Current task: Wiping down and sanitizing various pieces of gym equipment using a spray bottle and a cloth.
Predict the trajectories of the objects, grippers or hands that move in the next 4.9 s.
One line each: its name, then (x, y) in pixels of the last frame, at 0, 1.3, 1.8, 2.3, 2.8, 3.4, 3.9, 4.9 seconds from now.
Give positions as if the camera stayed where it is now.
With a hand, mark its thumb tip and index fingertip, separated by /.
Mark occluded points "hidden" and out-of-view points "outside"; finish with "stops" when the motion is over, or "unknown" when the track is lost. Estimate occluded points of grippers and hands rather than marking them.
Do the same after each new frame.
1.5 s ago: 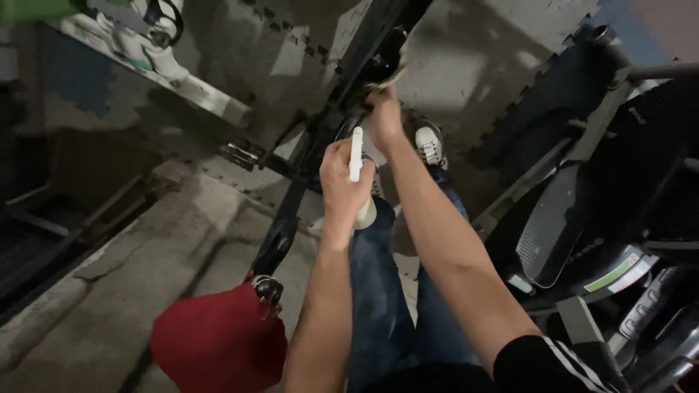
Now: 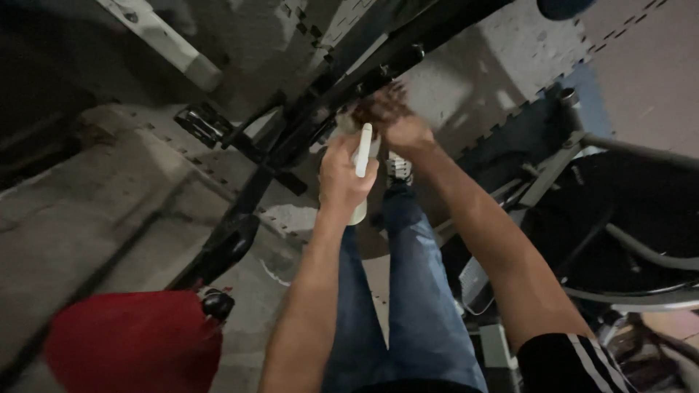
white spray bottle: (359, 178) (349, 208) (357, 209) (351, 222) (344, 219) (366, 241) (338, 224) (312, 220)
dirty brown cloth: (377, 107) (314, 136) (278, 142) (326, 105) (305, 173) (289, 165) (271, 161) (254, 148)
left hand: (369, 157)/(363, 132) (345, 185)/(328, 170) (344, 190)/(332, 184) (331, 196)/(320, 188) (321, 207)/(320, 208) (350, 234)/(337, 236) (317, 221)/(312, 214) (298, 212)/(289, 217)
right hand: (384, 135)/(371, 119) (340, 161)/(309, 150) (296, 167)/(264, 144) (353, 148)/(317, 128) (330, 178)/(310, 172) (312, 163)/(284, 169) (284, 160)/(276, 156) (271, 143)/(263, 146)

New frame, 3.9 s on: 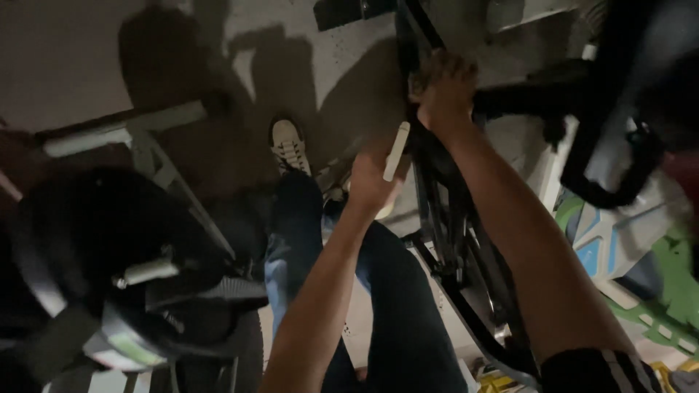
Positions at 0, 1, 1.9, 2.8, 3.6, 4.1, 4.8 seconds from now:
white spray bottle: (382, 175) (356, 100) (358, 97) (359, 99) (344, 90) (341, 84) (337, 81)
dirty brown cloth: (437, 76) (409, 2) (414, 87) (400, 28) (364, 0) (327, 5) (336, 9)
left hand: (407, 157)/(405, 143) (377, 85)/(371, 58) (376, 81)/(373, 56) (381, 88)/(372, 73) (362, 73)/(354, 64) (356, 70)/(347, 50) (354, 65)/(346, 48)
right hand: (431, 96)/(439, 87) (404, 35)/(404, 16) (387, 53)/(397, 39) (379, 56)/(391, 35) (367, 32)/outside (358, 9)/outside (345, 26)/(344, 1)

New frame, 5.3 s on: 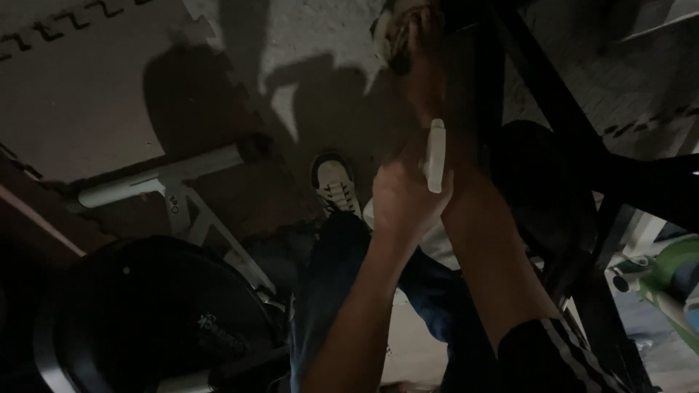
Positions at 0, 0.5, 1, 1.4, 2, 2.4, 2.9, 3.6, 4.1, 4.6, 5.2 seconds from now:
white spray bottle: (417, 181) (417, 195) (437, 224) (454, 276) (466, 296) (480, 308) (491, 302) (507, 296) (564, 292) (498, 290) (505, 242)
dirty brown cloth: (402, 33) (384, 61) (444, 143) (519, 170) (566, 178) (586, 253) (473, 256) (438, 240) (437, 234) (424, 244) (419, 198)
left hand: (447, 169)/(430, 139) (442, 176)/(433, 148) (455, 207)/(450, 172) (477, 266)/(465, 240) (486, 276)/(477, 255) (506, 294)/(490, 280) (530, 289)/(518, 250) (531, 287)/(515, 282) (574, 292)/(570, 271) (502, 293)/(492, 285) (499, 251)/(505, 240)
right hand: (388, 67)/(385, 34) (399, 77)/(389, 42) (466, 166)/(457, 135) (523, 192)/(534, 166) (531, 204)/(559, 161) (566, 272)/(597, 249) (499, 262)/(483, 247) (419, 263)/(418, 257) (424, 250)/(415, 241) (432, 262)/(410, 243) (411, 210)/(405, 197)

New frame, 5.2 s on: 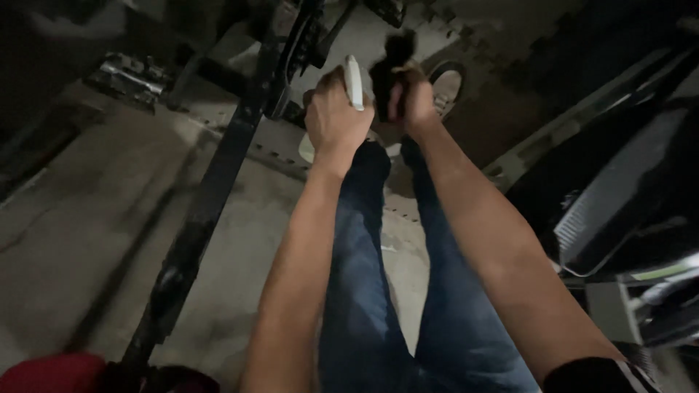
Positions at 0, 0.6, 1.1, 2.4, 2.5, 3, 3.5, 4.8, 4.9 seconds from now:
white spray bottle: (344, 115) (332, 127) (326, 122) (351, 129) (351, 132) (369, 99) (377, 77) (363, 73) (364, 73)
dirty brown cloth: (393, 71) (341, 37) (339, 38) outside (375, 0) (398, 9) (381, 11) outside outside
left hand: (359, 93)/(348, 83) (342, 106)/(334, 97) (341, 109)/(330, 94) (364, 108)/(357, 89) (364, 110)/(354, 88) (378, 74)/(361, 36) (367, 51)/(372, 59) (372, 53)/(362, 21) (373, 55)/(363, 18)
right hand: (410, 67)/(395, 96) (333, 21)/outside (339, 37)/(336, 24) (369, 2)/outside (367, 4)/outside (401, 17)/(403, 9) (389, 49)/(371, 7) (412, 24)/(417, 15) (415, 14)/outside

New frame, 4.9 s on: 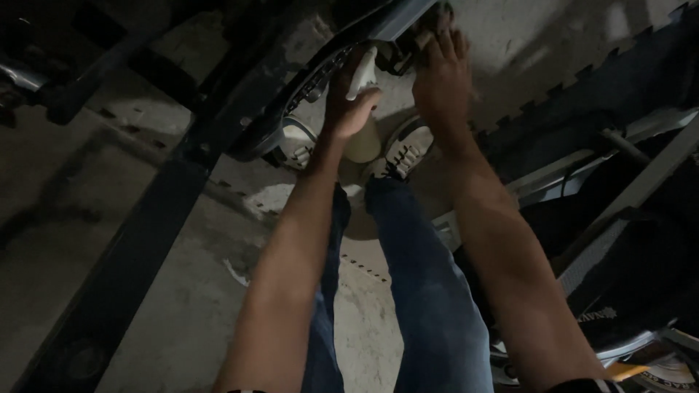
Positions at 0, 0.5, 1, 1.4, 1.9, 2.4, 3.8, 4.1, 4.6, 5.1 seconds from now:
white spray bottle: (362, 109) (368, 114) (375, 115) (372, 111) (381, 116) (383, 121) (395, 142) (390, 153) (398, 159) (386, 194)
dirty brown cloth: (435, 26) (409, 48) (418, 36) (406, 44) (415, 35) (483, 12) outside outside outside outside
left hand: (376, 93)/(373, 49) (370, 83)/(373, 90) (373, 81)/(378, 85) (374, 81)/(369, 88) (380, 85)/(380, 90) (399, 87)/(403, 63) (422, 111)/(425, 59) (423, 115)/(425, 53) (426, 125)/(431, 63) (415, 159)/(413, 94)
right hand: (427, 63)/(427, 41) (402, 71)/(393, 51) (418, 62)/(412, 27) (406, 60)/(400, 37) (419, 66)/(406, 40) (470, 41)/outside outside outside outside (506, 6)/outside

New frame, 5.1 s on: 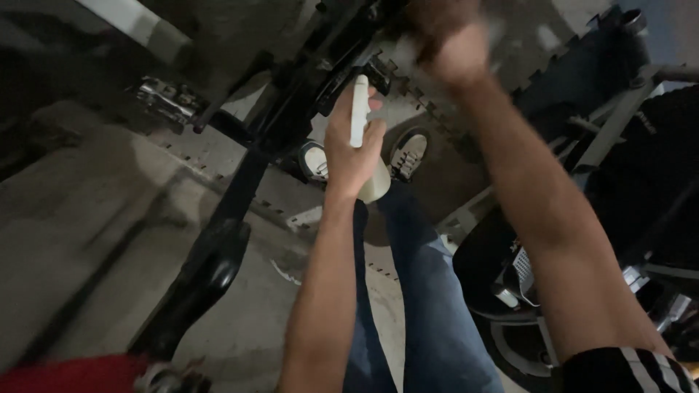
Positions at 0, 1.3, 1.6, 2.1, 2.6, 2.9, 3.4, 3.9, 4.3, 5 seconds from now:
white spray bottle: (366, 142) (383, 162) (402, 173) (412, 170) (405, 170) (420, 221) outside hidden hidden hidden
dirty brown cloth: (435, 22) outside (416, 23) outside outside (408, 1) outside hidden outside hidden
left hand: (377, 119)/(370, 85) (409, 145)/(403, 106) (431, 160)/(433, 115) (439, 158)/(442, 110) (444, 135)/(453, 55) (472, 179)/(487, 110) unknown
right hand: (425, 38)/(418, 16) outside (425, 66)/(437, 53) (425, 38)/outside outside outside/(389, 32) unknown

